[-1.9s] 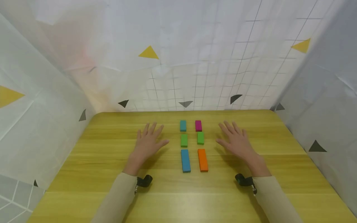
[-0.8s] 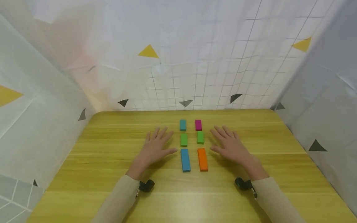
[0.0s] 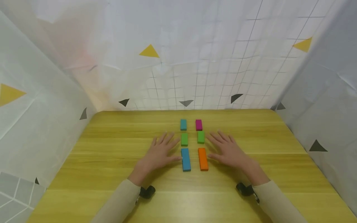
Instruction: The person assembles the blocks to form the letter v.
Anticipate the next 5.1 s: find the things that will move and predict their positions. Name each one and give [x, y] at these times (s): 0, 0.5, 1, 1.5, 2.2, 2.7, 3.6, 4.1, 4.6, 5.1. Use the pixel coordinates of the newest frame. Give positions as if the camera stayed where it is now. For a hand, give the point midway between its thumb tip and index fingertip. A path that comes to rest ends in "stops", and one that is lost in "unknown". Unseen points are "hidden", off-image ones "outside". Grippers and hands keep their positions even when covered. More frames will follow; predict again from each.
right hand: [211, 145] [210, 149] [208, 153] [207, 157] [206, 159] stops

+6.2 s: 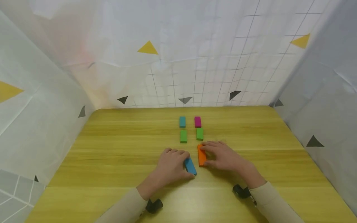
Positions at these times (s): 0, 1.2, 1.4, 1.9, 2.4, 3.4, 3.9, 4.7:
long orange block: [202, 155] [202, 155] [202, 155] [202, 156] [202, 154] [202, 160] [202, 161] [202, 164]
right hand: [205, 156] [205, 157] [206, 158] [205, 158] [205, 156] [206, 162] [205, 163] [205, 167]

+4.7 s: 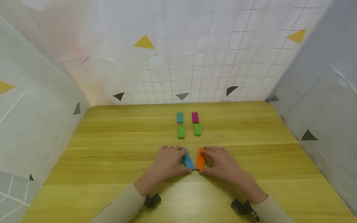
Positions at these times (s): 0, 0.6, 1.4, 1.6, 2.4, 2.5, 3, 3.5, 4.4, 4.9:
right hand: [204, 162] [204, 163] [205, 160] [205, 160] [205, 160] [204, 160] [205, 157] [206, 151] [207, 145] [207, 142]

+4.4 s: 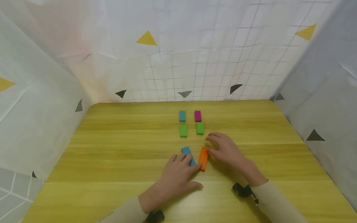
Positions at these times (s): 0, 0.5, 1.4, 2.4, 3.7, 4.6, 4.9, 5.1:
right hand: [210, 145] [210, 141] [207, 130] [204, 130] [204, 129] [205, 130] [207, 130] [209, 130]

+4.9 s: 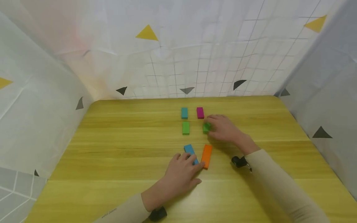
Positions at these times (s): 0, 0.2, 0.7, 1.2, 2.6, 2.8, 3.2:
short green block: [206, 127] [207, 128] [209, 130] [209, 131] [210, 137] stops
right hand: [210, 128] [212, 128] [213, 130] [213, 132] [214, 139] stops

